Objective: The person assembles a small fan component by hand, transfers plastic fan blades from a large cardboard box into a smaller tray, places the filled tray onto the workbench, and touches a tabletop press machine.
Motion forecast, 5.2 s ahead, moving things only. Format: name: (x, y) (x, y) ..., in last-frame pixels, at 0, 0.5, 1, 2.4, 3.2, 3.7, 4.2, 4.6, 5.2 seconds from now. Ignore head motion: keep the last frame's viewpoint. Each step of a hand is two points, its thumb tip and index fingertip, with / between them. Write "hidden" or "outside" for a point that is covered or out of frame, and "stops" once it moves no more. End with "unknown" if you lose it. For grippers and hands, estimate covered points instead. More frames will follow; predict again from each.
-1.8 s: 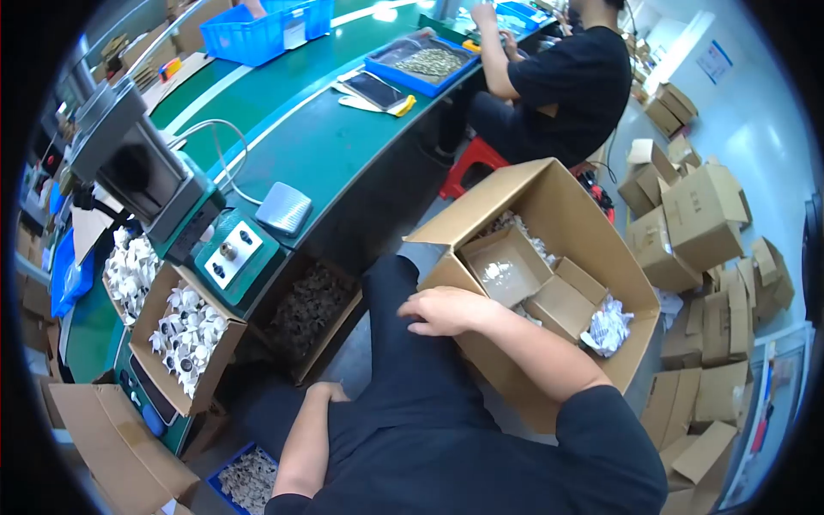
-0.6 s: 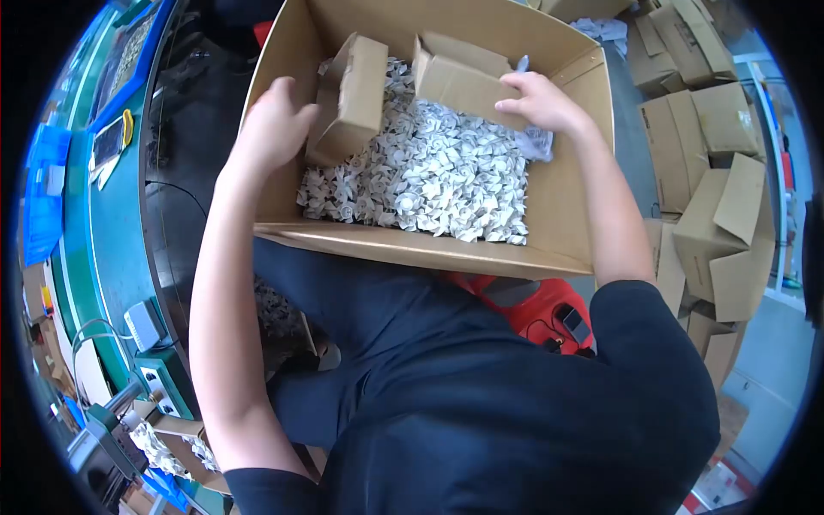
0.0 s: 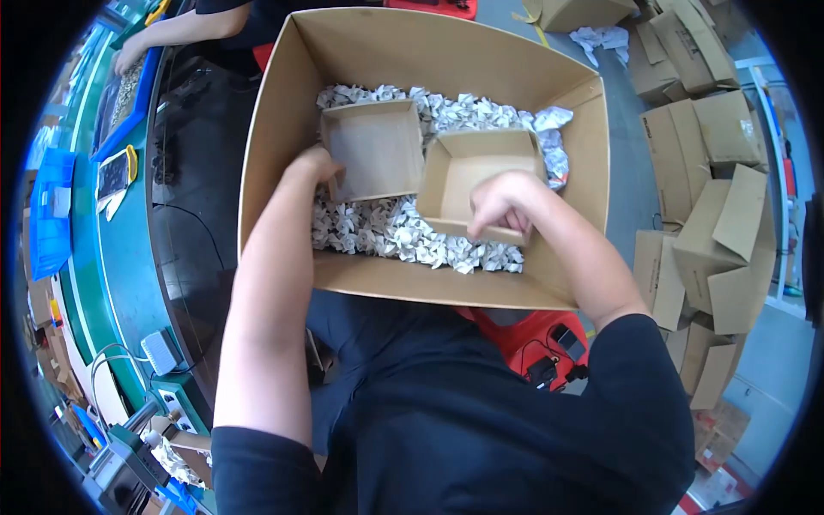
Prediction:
small cardboard tray: (373, 149) (370, 194) (366, 188) stops
small cardboard tray with flaps: (480, 183) (457, 217) stops
handful of white fan blades: hidden hidden hidden hidden (467, 146) (445, 109) (374, 199) stops
left hand: (345, 167)/(329, 169) (328, 174)/(325, 172) (327, 180)/(320, 175) (441, 109)/(416, 99) (451, 106)/(437, 108) (430, 69)/(427, 74) (360, 148)/(353, 146) (380, 84)/(358, 70) (436, 110)/(410, 105)
right hand: (472, 242)/(500, 231) (434, 152)/(433, 157) (481, 97)/(496, 110) (490, 97)/(483, 92) (484, 117)/(478, 114) (469, 71)/(462, 63) (433, 107)/(428, 115) (451, 111)/(480, 105) (453, 114)/(464, 110)

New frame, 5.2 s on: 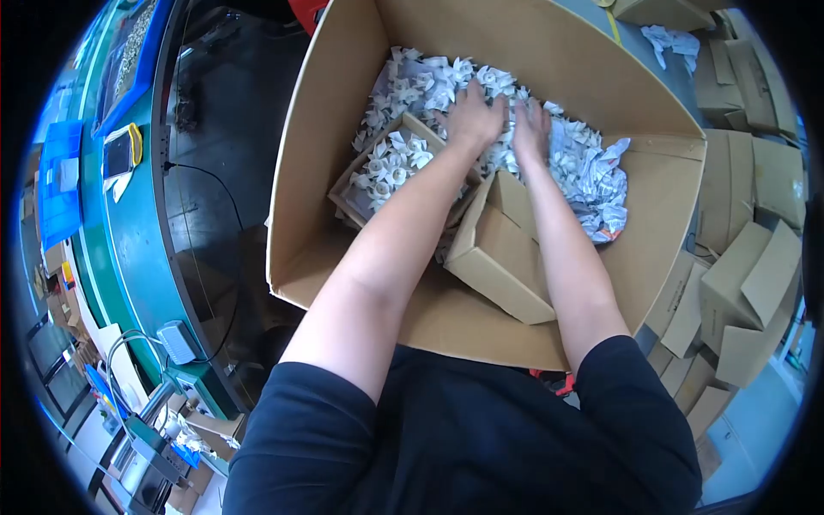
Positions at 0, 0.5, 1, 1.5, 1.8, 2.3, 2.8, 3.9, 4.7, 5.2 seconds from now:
small cardboard tray: (393, 171) (393, 171) (393, 171) (393, 171) (393, 171) (393, 171) (393, 171) (393, 171) (410, 190) (448, 150)
handful of white fan blades: hidden (512, 130) (457, 92) hidden hidden hidden hidden hidden hidden hidden
handful of white fan blades: hidden hidden hidden hidden hidden hidden (498, 160) (484, 126) hidden hidden
left hand: (506, 103)/(473, 88) (513, 104)/(499, 103) (439, 52)/(451, 64) (434, 76)/(411, 71) (462, 74)/(427, 61) (467, 93)/(453, 107) (479, 144)/(465, 136) (491, 78)/(488, 95) (393, 163)/(369, 160) (384, 91)/(376, 97)
right hand: (521, 107)/(533, 103) (526, 117)/(525, 104) (477, 84)/(484, 52) (518, 85)/(526, 82) (501, 84)/(520, 87) (528, 112)/(521, 121) (504, 150)/(517, 142) (507, 105)/(500, 90) (463, 173)/(465, 163) (519, 128)/(512, 133)

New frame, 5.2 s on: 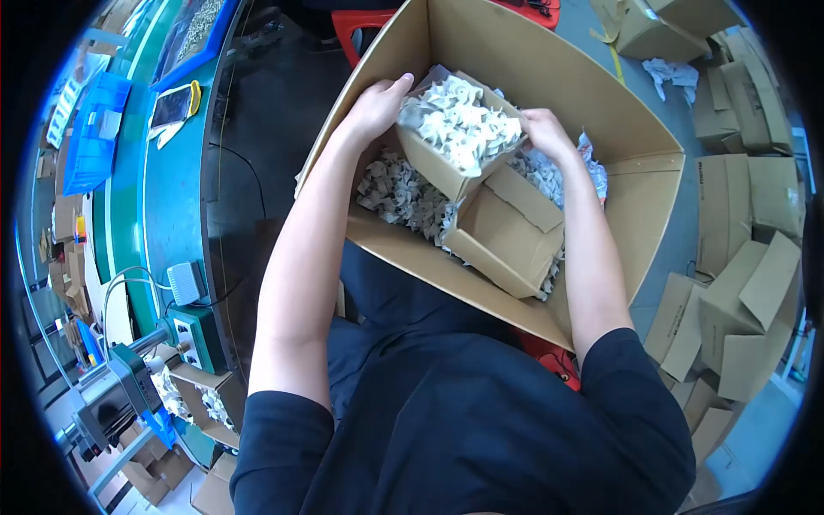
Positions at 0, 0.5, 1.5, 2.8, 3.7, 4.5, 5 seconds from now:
small cardboard tray: (457, 131) (471, 116) (481, 129) (477, 134) (470, 136) (505, 126) (531, 103)
left hand: (414, 75)/(405, 86) (417, 107)/(406, 119) (394, 178)/(387, 189) (394, 137)/(397, 145) (393, 40)/(414, 62) (401, 64)/(405, 84) (326, 221)/(330, 215)
right hand: (514, 121)/(509, 127) (530, 116)/(528, 112) (394, 171)/(404, 136) (405, 210)/(393, 173) (448, 138)/(457, 102) (522, 131)/(520, 138) (551, 133)/(543, 132)

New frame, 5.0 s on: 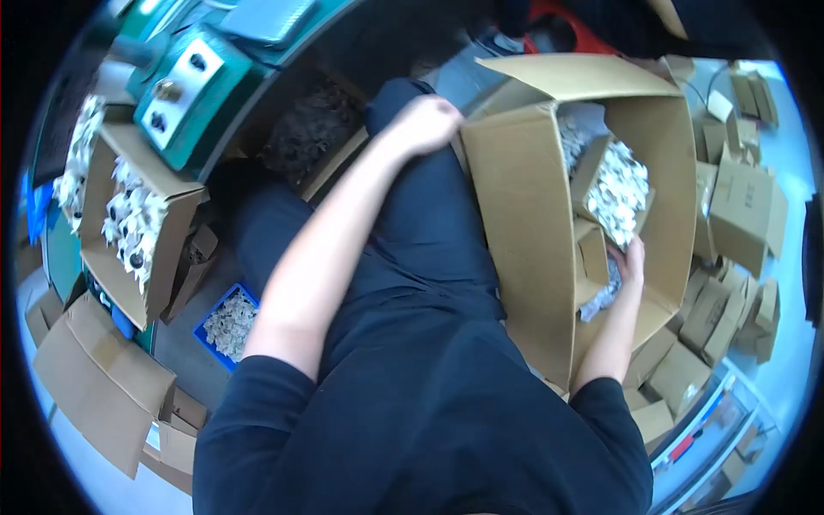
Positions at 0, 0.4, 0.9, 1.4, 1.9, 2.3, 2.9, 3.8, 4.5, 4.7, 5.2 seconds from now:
large cardboard box: (579, 212) (570, 206) (574, 207) (561, 206) (564, 204) (571, 196) (571, 196) (571, 196) (571, 196) (571, 223) (559, 224)
small cardboard tray: (613, 189) (643, 227) (634, 225) (655, 169) outside outside outside outside outside stops
small cardboard tray with flaps: (588, 260) (588, 260) (588, 260) (588, 260) (588, 260) (588, 260) (588, 260) (588, 260) (588, 260) (560, 275) (590, 192)
left hand: (456, 121)/(456, 119) (468, 110)/(476, 121) (465, 126)/(461, 137) (463, 118)/(460, 126) (450, 100)/(459, 102) (410, 83)/(422, 85) (404, 83)/(416, 84) (409, 84)/(421, 85) (550, 90)/(557, 80) (587, 199)/(564, 180) (560, 237)/(530, 217)
right hand: (628, 228)/(620, 221) (652, 268)/(645, 257) (651, 260)/(640, 250) (698, 210)/(684, 197) outside outside outside outside (599, 265)/(610, 268) (583, 277)/(591, 277) (627, 195)/(634, 201)

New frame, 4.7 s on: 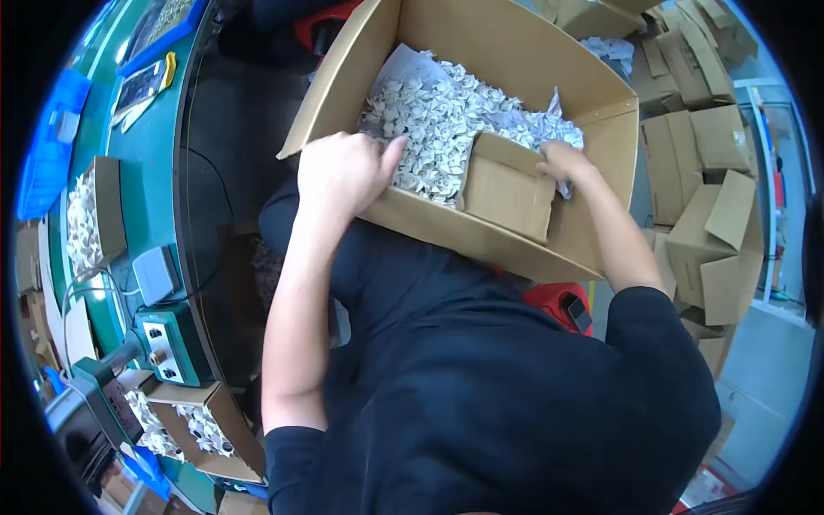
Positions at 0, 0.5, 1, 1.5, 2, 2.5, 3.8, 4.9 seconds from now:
small cardboard tray with flaps: (510, 187) (443, 113) (421, 92) (421, 92) (416, 94) stops
handful of white fan blades: hidden hidden hidden hidden (447, 199) (443, 119) (417, 93) (417, 93)
left hand: (401, 143)/(376, 153) (409, 195)/(379, 207) (438, 135)/(427, 133) (405, 141)/(401, 146) (400, 130)/(389, 144) (397, 63)/(392, 75) (395, 75)/(396, 81) (398, 72)/(395, 80)
right hand: (538, 164)/(546, 155) (477, 74)/(490, 69) (486, 149)/(499, 122) (452, 209)/(439, 162) (456, 219)/(435, 186) (431, 140)/(423, 89) (460, 237)/(441, 196) (471, 185)/(462, 160)

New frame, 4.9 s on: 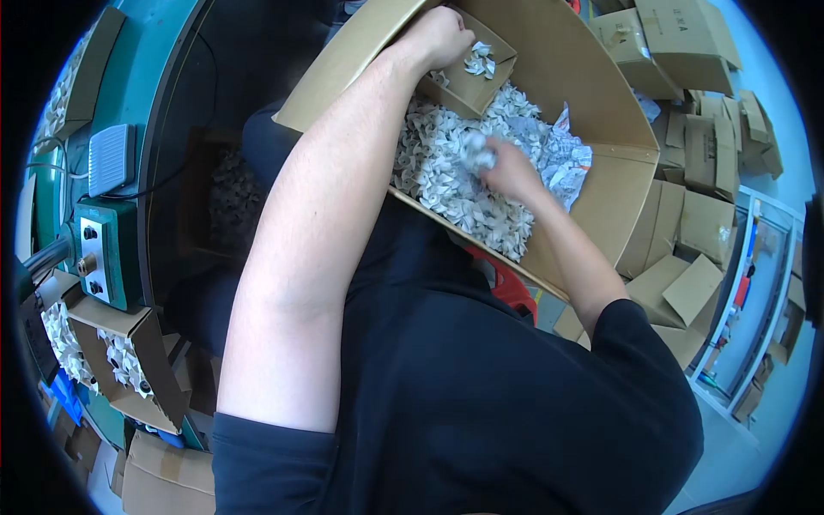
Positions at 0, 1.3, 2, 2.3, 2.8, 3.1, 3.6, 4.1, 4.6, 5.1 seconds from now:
small cardboard tray with flaps: (469, 64) (467, 83) (468, 79) (466, 77) (466, 77) (461, 80) (465, 75) stops
crumpled plastic bag: (558, 154) (558, 154) (558, 154) (558, 154) (558, 154) (558, 154) (567, 156) (532, 164) stops
handful of white fan blades: hidden hidden hidden (472, 209) (492, 170) (488, 56) hidden hidden hidden hidden
left hand: (473, 32)/(462, 39) (474, 35)/(466, 44) (479, 31)/(472, 47) (478, 27)/(468, 42) outside/(478, 37) outside/(483, 29) outside/(479, 32) outside/(476, 21) outside/(474, 26) (491, 2)/(471, 26)
right hand: (484, 172)/(484, 144) (467, 227)/(468, 186) (472, 233)/(464, 191) (472, 230)/(462, 196) (485, 188)/(486, 153) (484, 68)/(491, 43) (498, 121)/(512, 97) (481, 222)/(496, 187) (474, 239)/(493, 196) (477, 240)/(486, 199)

